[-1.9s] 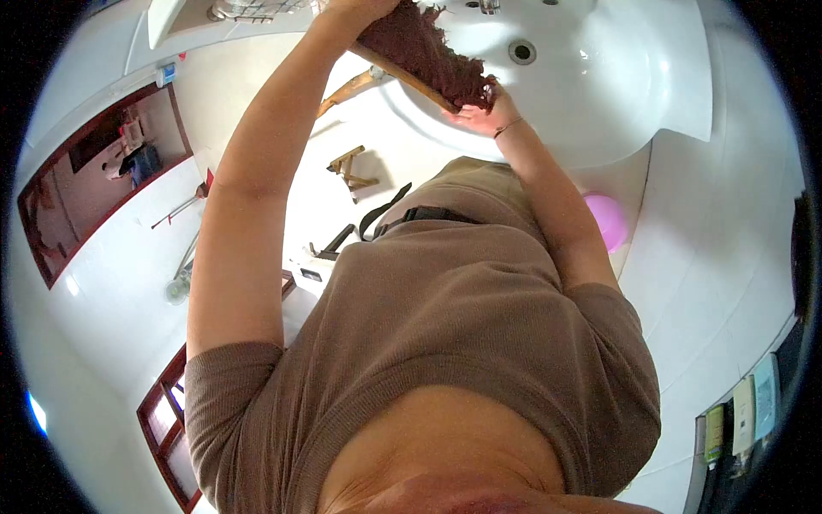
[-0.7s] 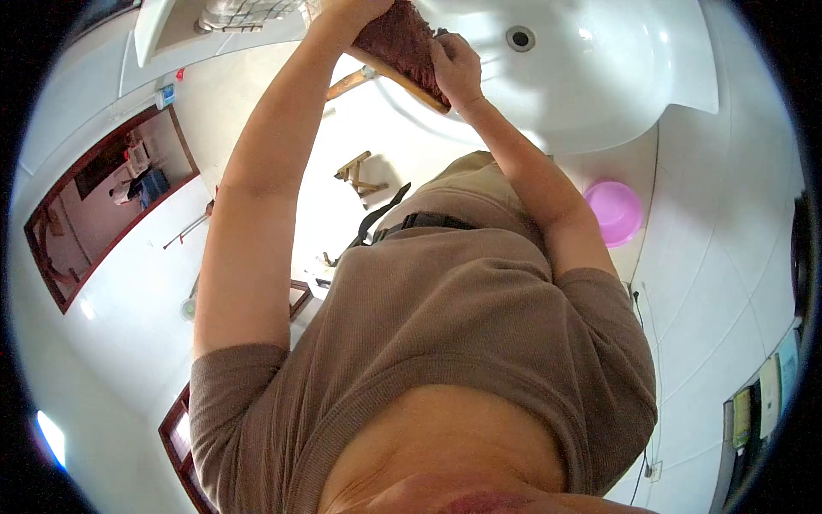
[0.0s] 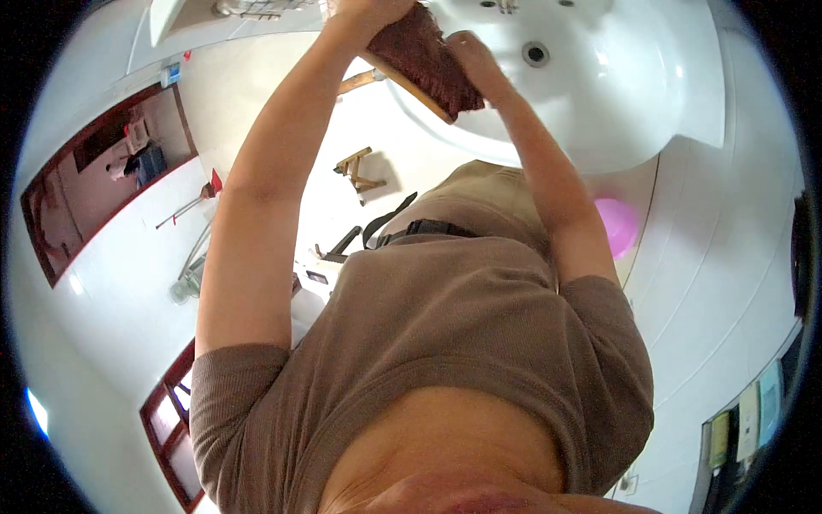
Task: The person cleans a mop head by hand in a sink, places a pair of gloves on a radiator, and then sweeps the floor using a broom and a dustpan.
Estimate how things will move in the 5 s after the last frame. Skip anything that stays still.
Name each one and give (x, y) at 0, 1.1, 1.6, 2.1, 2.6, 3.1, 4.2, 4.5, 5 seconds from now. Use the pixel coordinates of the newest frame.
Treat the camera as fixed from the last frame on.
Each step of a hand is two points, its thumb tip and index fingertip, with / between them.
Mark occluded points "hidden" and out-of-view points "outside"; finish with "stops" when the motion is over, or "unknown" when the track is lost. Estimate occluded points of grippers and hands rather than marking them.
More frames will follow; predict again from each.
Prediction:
wooden-handled mop with reddish-brown strands: (420, 62) (419, 66) (422, 52) (403, 56) (409, 66) (386, 64) (398, 79) (394, 67) (394, 85)
left hand: outside outside (410, 24)/(394, 11) (392, 21)/(382, 2) (407, 34)/(398, 19) (396, 19)/(382, 7) (401, 31)/(382, 34) (401, 22)/(389, 20) (401, 67)/(391, 42)
right hand: (442, 47)/(441, 33) (400, 5)/(399, 9) outside (470, 66)/(446, 61) (448, 20)/(424, 22) (412, 66)/(424, 41) (420, 57)/(423, 52) (423, 79)/(430, 52) (411, 73)/(405, 60)

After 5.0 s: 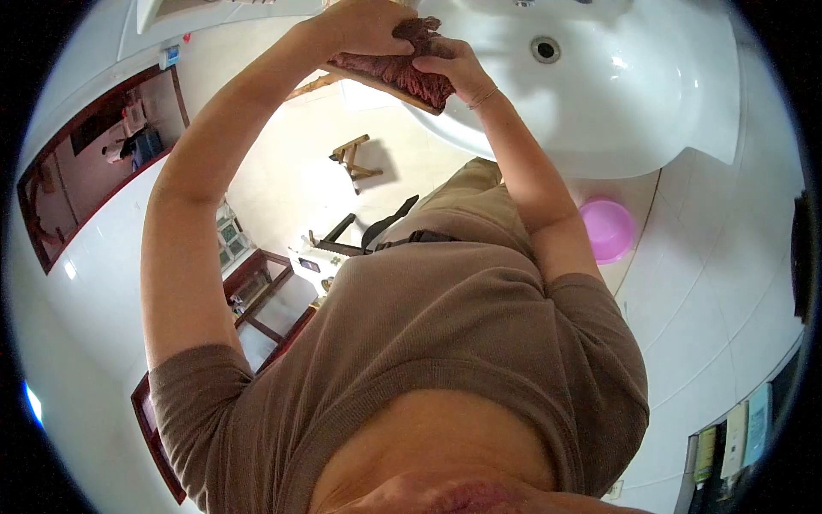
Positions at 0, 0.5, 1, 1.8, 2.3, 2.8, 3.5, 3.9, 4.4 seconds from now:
left hand: (406, 54)/(397, 29) (409, 38)/(394, 35) (416, 31)/(388, 31) (419, 30)/(401, 29) (418, 29)/(402, 27) (421, 29)/(404, 26) (413, 27)/(406, 23) (417, 16)/(414, 11) (404, 17)/(403, 9)
right hand: (416, 61)/(411, 48) (403, 56)/(404, 38) (402, 44)/(411, 38) (420, 39)/(422, 33) (420, 39)/(426, 35) (422, 39)/(426, 36) (407, 40)/(413, 29) (416, 30)/(417, 27) (411, 82)/(429, 35)

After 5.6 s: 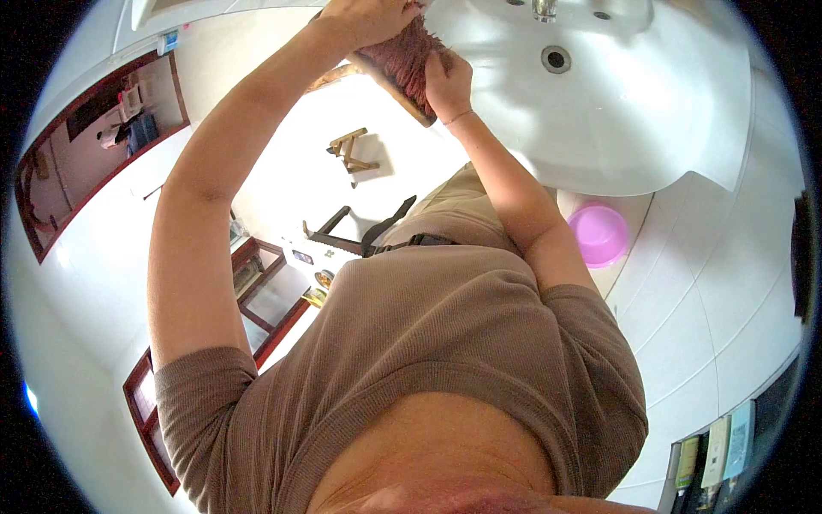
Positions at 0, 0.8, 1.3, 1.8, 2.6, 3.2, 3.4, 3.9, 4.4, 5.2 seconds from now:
wooden-handled mop with reddish-brown strands: (398, 64) (411, 77) (400, 94) (407, 90) (403, 74) (407, 86) (411, 76) (407, 49) (437, 39) (243, 140)
left hand: (422, 8)/(394, 7) (412, 8)/(403, 6) (405, 13)/(398, 17) (406, 13)/(398, 13) outside/(408, 0) (407, 1)/outside (415, 9)/outside (281, 55)/(269, 56) (327, 55)/(335, 57) (193, 143)/(199, 143)
right hand: (431, 51)/(426, 53) (405, 31)/(397, 22) (386, 44)/(405, 41) (390, 38)/(406, 39) (432, 69)/(430, 50) (404, 44)/(410, 39) (405, 45)/(409, 35) (417, 42)/(425, 35) (429, 42)/(434, 33) (264, 127)/(269, 120)

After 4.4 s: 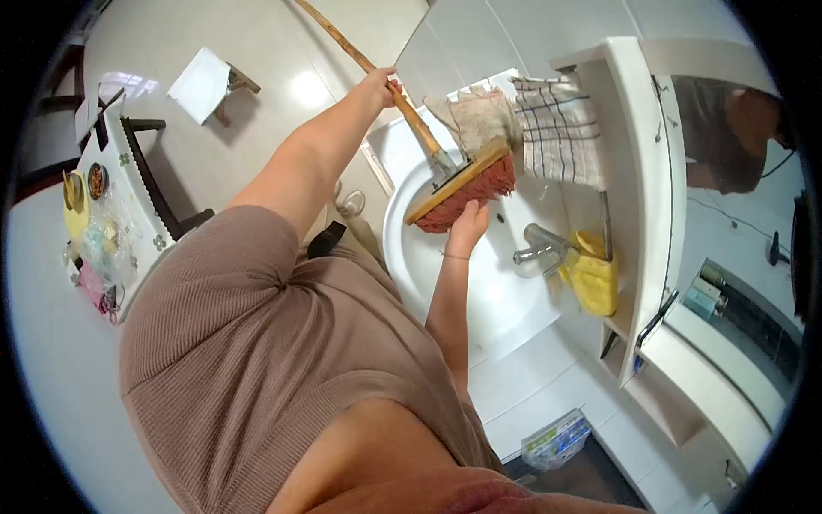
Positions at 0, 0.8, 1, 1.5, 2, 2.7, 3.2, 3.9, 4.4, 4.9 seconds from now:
wooden-handled mop with reddish-brown strands: (462, 186) (338, 42) outside hidden hidden hidden hidden hidden hidden hidden
left hand: (393, 67)/(392, 75) outside outside unknown
right hand: (474, 199)/(474, 192) (359, 67)/(360, 65) (356, 17)/(363, 15) unknown

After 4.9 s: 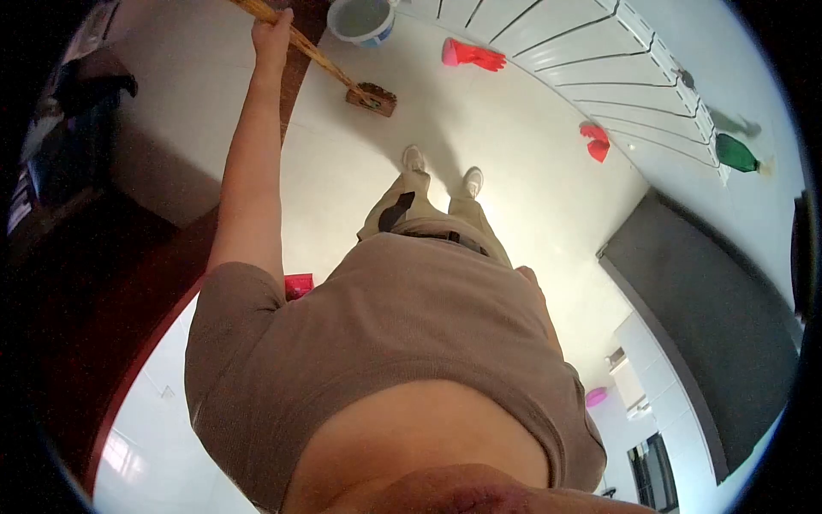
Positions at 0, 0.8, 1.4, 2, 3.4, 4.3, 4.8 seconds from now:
wooden-handled mop with reddish-brown strands: (371, 98) (362, 78) (374, 70) stops
red rubber glove with pink cuff: (473, 55) (473, 55) (473, 55) (473, 55) (549, 128) (557, 131) (533, 150)
red rubber glove: (596, 141) (596, 141) (596, 141) (596, 141) (596, 141) (574, 126) (507, 123)
left hand: (284, 12)/(284, 15) outside (346, 92)/(344, 94) (457, 161)/(454, 162) (504, 139)/(499, 132) (522, 141)/(518, 137) (493, 123)/(490, 125)
right hand: (514, 269)/(514, 270) (512, 244)/(512, 243) (548, 195)/(547, 193) (536, 127)/(536, 125) (569, 133)/(570, 132) (570, 136)/(570, 133) (540, 138)/(537, 134)

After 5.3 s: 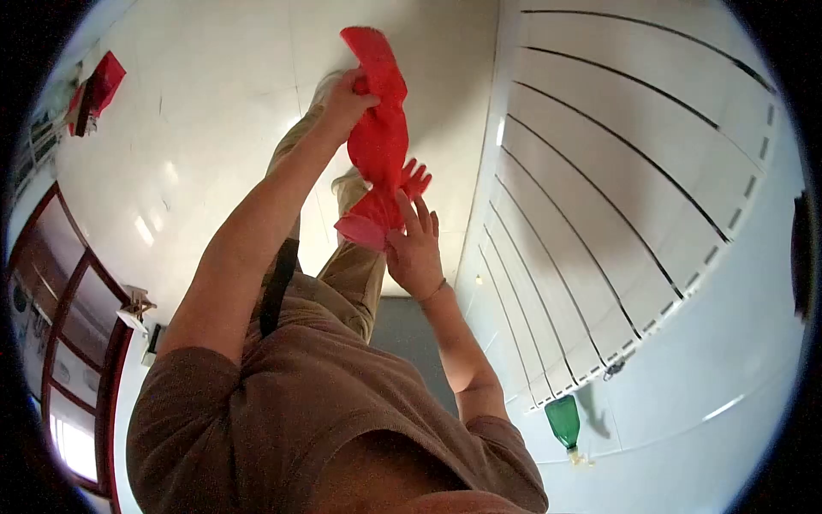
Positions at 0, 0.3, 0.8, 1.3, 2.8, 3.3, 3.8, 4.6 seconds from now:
red rubber glove with pink cuff: (378, 216) (410, 259) outside hidden hidden hidden hidden hidden
red rubber glove: (378, 109) (465, 63) (715, 218) hidden hidden hidden hidden hidden
left hand: (377, 91)/(378, 73) (417, 97)/(440, 78) (423, 131)/(481, 151) unknown
right hand: (393, 234)/(396, 231) (453, 270)/(452, 265) (692, 371)/(727, 358) unknown

